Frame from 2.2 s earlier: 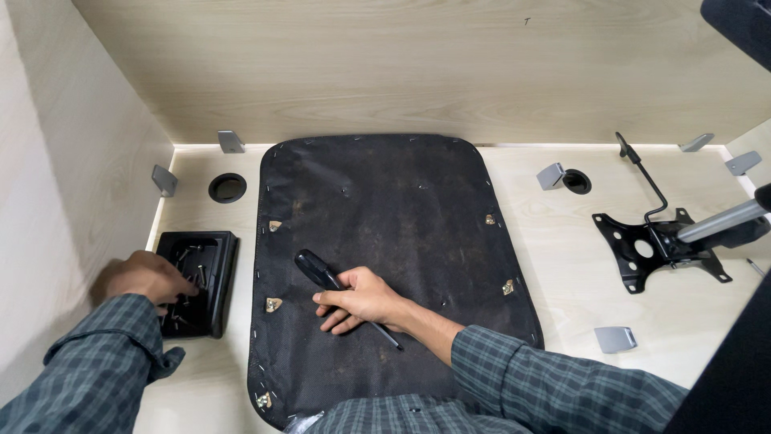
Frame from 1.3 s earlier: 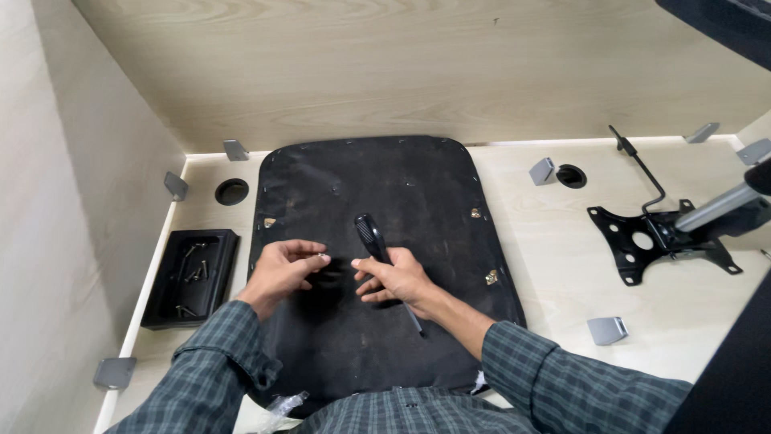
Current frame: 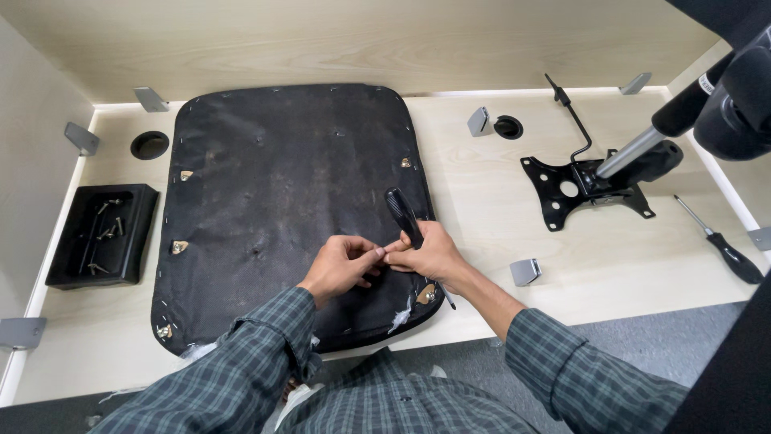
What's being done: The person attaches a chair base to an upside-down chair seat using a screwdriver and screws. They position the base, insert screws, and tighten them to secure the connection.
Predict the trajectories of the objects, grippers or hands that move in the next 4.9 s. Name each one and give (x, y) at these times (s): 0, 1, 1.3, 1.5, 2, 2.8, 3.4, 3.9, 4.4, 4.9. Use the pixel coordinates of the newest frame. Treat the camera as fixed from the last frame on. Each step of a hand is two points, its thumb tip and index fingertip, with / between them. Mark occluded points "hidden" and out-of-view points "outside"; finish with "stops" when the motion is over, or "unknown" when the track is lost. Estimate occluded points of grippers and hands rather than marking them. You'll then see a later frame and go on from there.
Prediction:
black-handled screwdriver: (416, 239) (333, 229) (281, 215) (229, 214) (174, 220) (292, 194) (476, 197) (550, 203) (604, 178) (672, 159)
five-legged chair base with column and mounting plate: (687, 108) (687, 108) (687, 108) (687, 108) (687, 108) (687, 108) (687, 108) (687, 108) (660, 101) (642, 99)
small metal screw: (382, 252) (294, 240) (246, 229) (198, 221) (95, 228) hidden hidden hidden hidden hidden
left hand: (381, 250)/(382, 256) (290, 238)/(291, 238) (245, 229)/(246, 227) (196, 221)/(195, 217) (95, 227)/(89, 226) (121, 200)/(117, 198) (388, 190)/(385, 185) (489, 183)/(484, 179) (537, 184)/(514, 172) (586, 198)/(574, 147)
right hand: (389, 255)/(408, 243) (310, 244)/(320, 236) (263, 226)/(264, 222) (211, 232)/(212, 223) (166, 242)/(157, 233) (269, 199)/(271, 195) (456, 192)/(462, 179) (525, 163)/(526, 170) (599, 140)/(582, 154) (621, 128)/(683, 103)

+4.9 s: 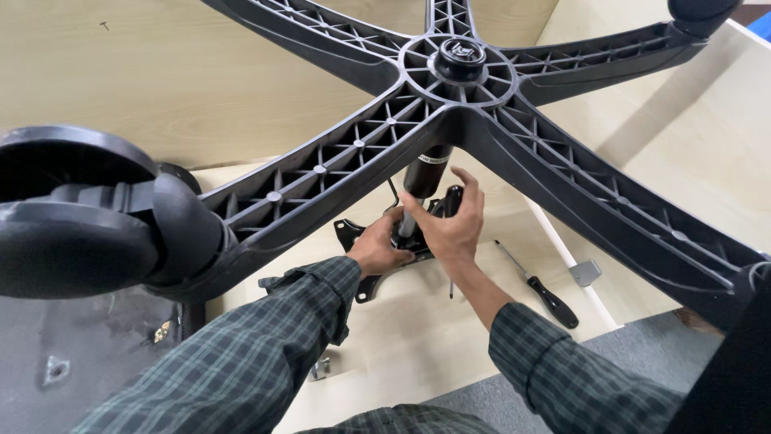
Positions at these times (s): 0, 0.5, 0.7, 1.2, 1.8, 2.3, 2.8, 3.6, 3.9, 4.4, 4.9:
black-handled screwdriver: (452, 223) (421, 231) (417, 233) (410, 214) (302, 208) (249, 205) (210, 191) (200, 174) (186, 176) (208, 166) (232, 156)
five-legged chair base with column and mounting plate: (429, 166) (426, 160) (424, 162) (409, 129) (288, 105) (211, 109) (141, 103) (121, 113) (134, 111) (166, 123) (197, 121)
left hand: (409, 257)/(398, 207) (414, 227)/(404, 196) (406, 227)/(403, 203) (398, 215)/(386, 195) (297, 213)/(280, 193) (231, 216)/(212, 194) (194, 212)/(158, 184) (176, 210)/(136, 168) (177, 205)/(147, 180) (202, 208)/(179, 184) (216, 199)/(192, 177)
right hand: (404, 196)/(453, 171) (396, 185)/(408, 178) (394, 189)/(403, 188) (380, 170)/(393, 165) (254, 155)/(275, 149) (182, 165)/(209, 148) (129, 169)/(144, 150) (70, 140)/(109, 101) (84, 84)/(142, 52) (150, 90)/(152, 71) (151, 104)/(164, 104)

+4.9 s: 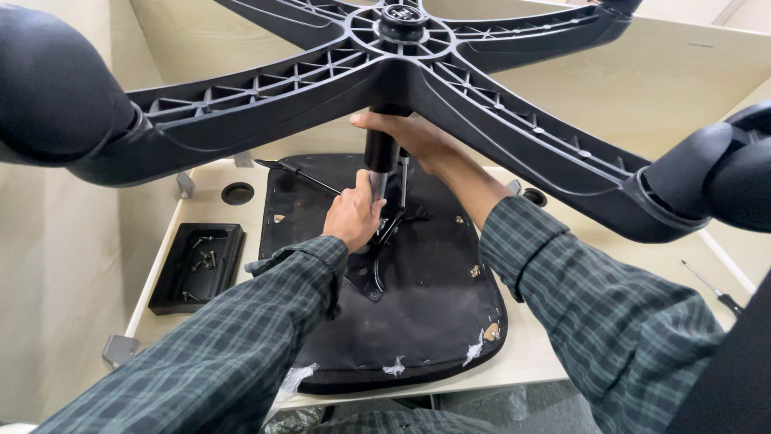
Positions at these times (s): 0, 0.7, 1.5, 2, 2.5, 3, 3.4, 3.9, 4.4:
black-handled screwdriver: (405, 164) (408, 161) (399, 151) (386, 154) (426, 247) (423, 300) (415, 305) (420, 304) (373, 258)
five-legged chair base with column and mounting plate: (383, 135) (382, 136) (376, 137) (358, 136) (350, 137) (344, 141) (331, 141) (332, 143) (336, 148)
left hand: (381, 201)/(366, 181) (408, 184)/(396, 191) (384, 174)/(382, 188) (378, 177)/(368, 187) (285, 247)/(290, 239) (291, 297)/(290, 281) (286, 295)/(287, 280) (293, 293)/(289, 284) (317, 283)/(303, 283)
right hand: (357, 122)/(362, 122) (360, 114)/(363, 116) (371, 114)/(369, 116) (348, 114)/(349, 109) (370, 223)/(377, 214) (375, 273)/(378, 254) (368, 273)/(373, 266) (373, 276)/(377, 270) (335, 194)/(317, 207)

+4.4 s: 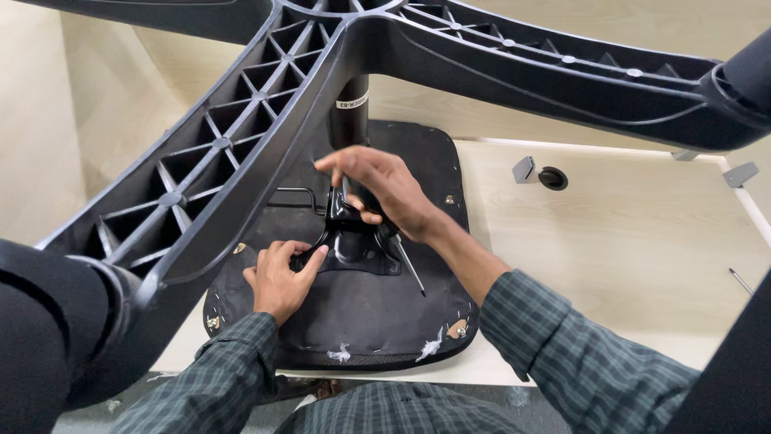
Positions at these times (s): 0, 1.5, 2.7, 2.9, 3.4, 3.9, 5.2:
black-handled screwdriver: (390, 234) (464, 253) (440, 246) (439, 245) (437, 242) (438, 242) (417, 230)
five-legged chair base with column and mounting plate: (349, 108) (411, 118) (412, 121) (409, 121) (404, 117) (404, 117) (412, 112)
left hand: (325, 255)/(310, 254) (360, 280)/(342, 257) (358, 276)/(337, 254) (357, 276)/(335, 255) (355, 275)/(336, 254) (354, 276)/(338, 252) (347, 264)/(336, 250)
right hand: (351, 163)/(328, 176) (419, 252)/(422, 237) (419, 254)/(424, 252) (418, 254)/(423, 252) (416, 251)/(422, 251) (417, 252)/(423, 252) (389, 241)/(406, 239)

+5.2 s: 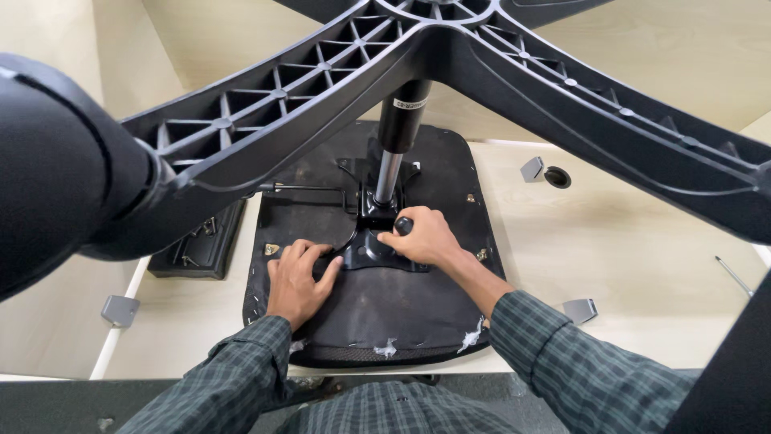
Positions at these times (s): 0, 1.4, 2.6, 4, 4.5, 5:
black-handled screwdriver: (410, 229) (346, 184) (382, 204) (382, 213) (372, 209) (371, 207)
five-legged chair base with column and mounting plate: (405, 111) (437, 118) (435, 104) stops
small metal screw: hidden (302, 265) hidden (368, 261) stops
left hand: (339, 263)/(328, 250) (292, 266)/(289, 263) (324, 245)/(319, 240) (365, 267)/(367, 257) stops
right hand: (381, 241)/(399, 238) (366, 84)/(337, 118) (362, 195)/(367, 182) (375, 188)/(374, 190) (363, 193)/(362, 187) (360, 194)/(358, 156)

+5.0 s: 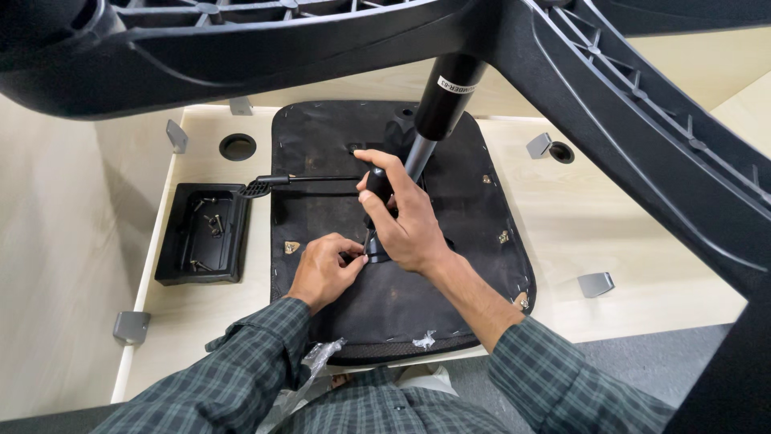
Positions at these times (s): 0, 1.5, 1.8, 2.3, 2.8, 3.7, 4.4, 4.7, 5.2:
black-handled screwdriver: (373, 205) (365, 212) (362, 210) (358, 213) (349, 213) (340, 217) (363, 208) (350, 211) (356, 209)
left hand: (363, 259)/(361, 251) (370, 261)/(360, 254) (366, 260)/(359, 251) (369, 265)/(354, 264) (369, 268)/(356, 267) (363, 270)/(349, 265) stops
right hand: (361, 191)/(358, 151) (356, 194)/(336, 173) (353, 193)/(334, 175) (349, 201)/(328, 176) (321, 215)/(326, 188) (314, 218)/(310, 191) (333, 199)/(333, 169) (329, 204)/(322, 174) (336, 199)/(329, 165)

